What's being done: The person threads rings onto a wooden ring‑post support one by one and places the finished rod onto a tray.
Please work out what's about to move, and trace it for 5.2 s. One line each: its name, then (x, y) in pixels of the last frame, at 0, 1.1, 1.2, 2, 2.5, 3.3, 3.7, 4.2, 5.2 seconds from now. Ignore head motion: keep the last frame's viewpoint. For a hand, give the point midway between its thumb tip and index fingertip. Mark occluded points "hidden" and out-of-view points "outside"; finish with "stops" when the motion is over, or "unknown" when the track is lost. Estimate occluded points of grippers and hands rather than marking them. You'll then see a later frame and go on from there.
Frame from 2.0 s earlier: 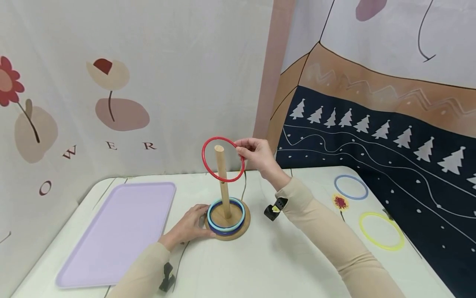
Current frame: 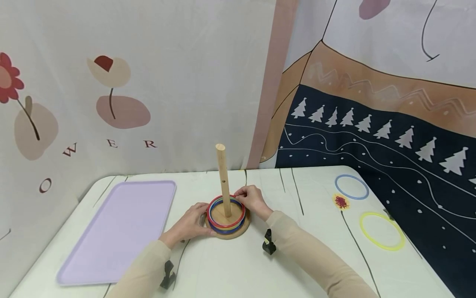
yellow ring: (382, 231) (382, 231) (382, 231) (382, 231) (382, 231) (382, 230) (374, 228) (355, 219) (279, 160)
right hand: (229, 198) (259, 186) (270, 184) (343, 188) (369, 204) (377, 215) (375, 216) (360, 209) (281, 147)

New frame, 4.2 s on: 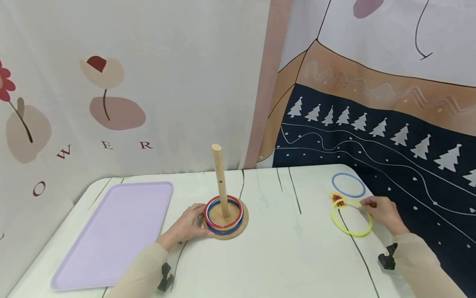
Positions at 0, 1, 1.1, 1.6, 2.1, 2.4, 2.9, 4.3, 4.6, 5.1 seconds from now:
yellow ring: (352, 217) (276, 159) (267, 158) (229, 158) (224, 174) (227, 194) (224, 208) (223, 212) stops
right hand: (357, 207) (278, 147) (269, 144) (233, 142) (227, 160) (229, 180) (224, 192) (232, 190) (252, 182) (302, 175)

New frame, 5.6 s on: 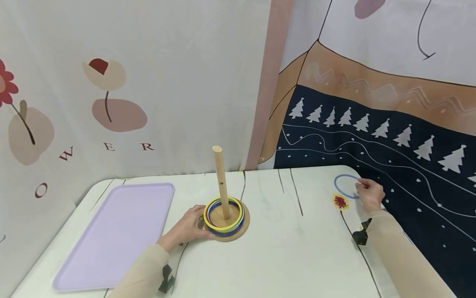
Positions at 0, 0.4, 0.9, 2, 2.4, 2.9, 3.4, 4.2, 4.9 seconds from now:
light blue ring: (350, 186) (352, 186) (352, 186) (313, 169) (282, 150) (239, 153) (221, 175) (224, 210) (224, 213)
right hand: (353, 183) (365, 191) (362, 192) (322, 166) (288, 145) (247, 142) (227, 161) (226, 194) (226, 198)

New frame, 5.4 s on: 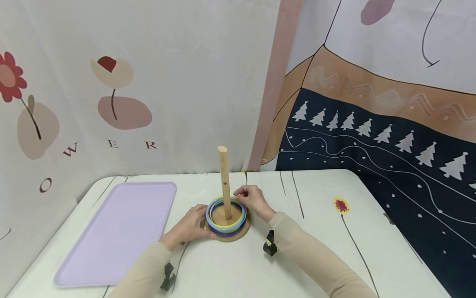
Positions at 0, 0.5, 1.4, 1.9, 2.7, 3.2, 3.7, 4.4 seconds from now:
yellow ring: (226, 214) (226, 214) (226, 214) (226, 214) (240, 209) (245, 205) (247, 203) (250, 204)
light blue ring: (226, 214) (226, 214) (226, 214) (226, 214) (240, 207) (245, 203) (247, 201) (250, 203)
wooden ring post with round base: (227, 204) (227, 204) (227, 204) (227, 204) (242, 199) (248, 195) (250, 193) (253, 195)
lavender plastic tray: (123, 229) (123, 229) (123, 229) (123, 229) (126, 229) (170, 224) (221, 216) (245, 214)
left hand: (208, 222) (208, 222) (164, 208) (103, 209) (76, 233) (123, 227) (178, 220) (204, 218)
right hand: (229, 197) (235, 190) (219, 190) (217, 192) (234, 186) (241, 180) stops

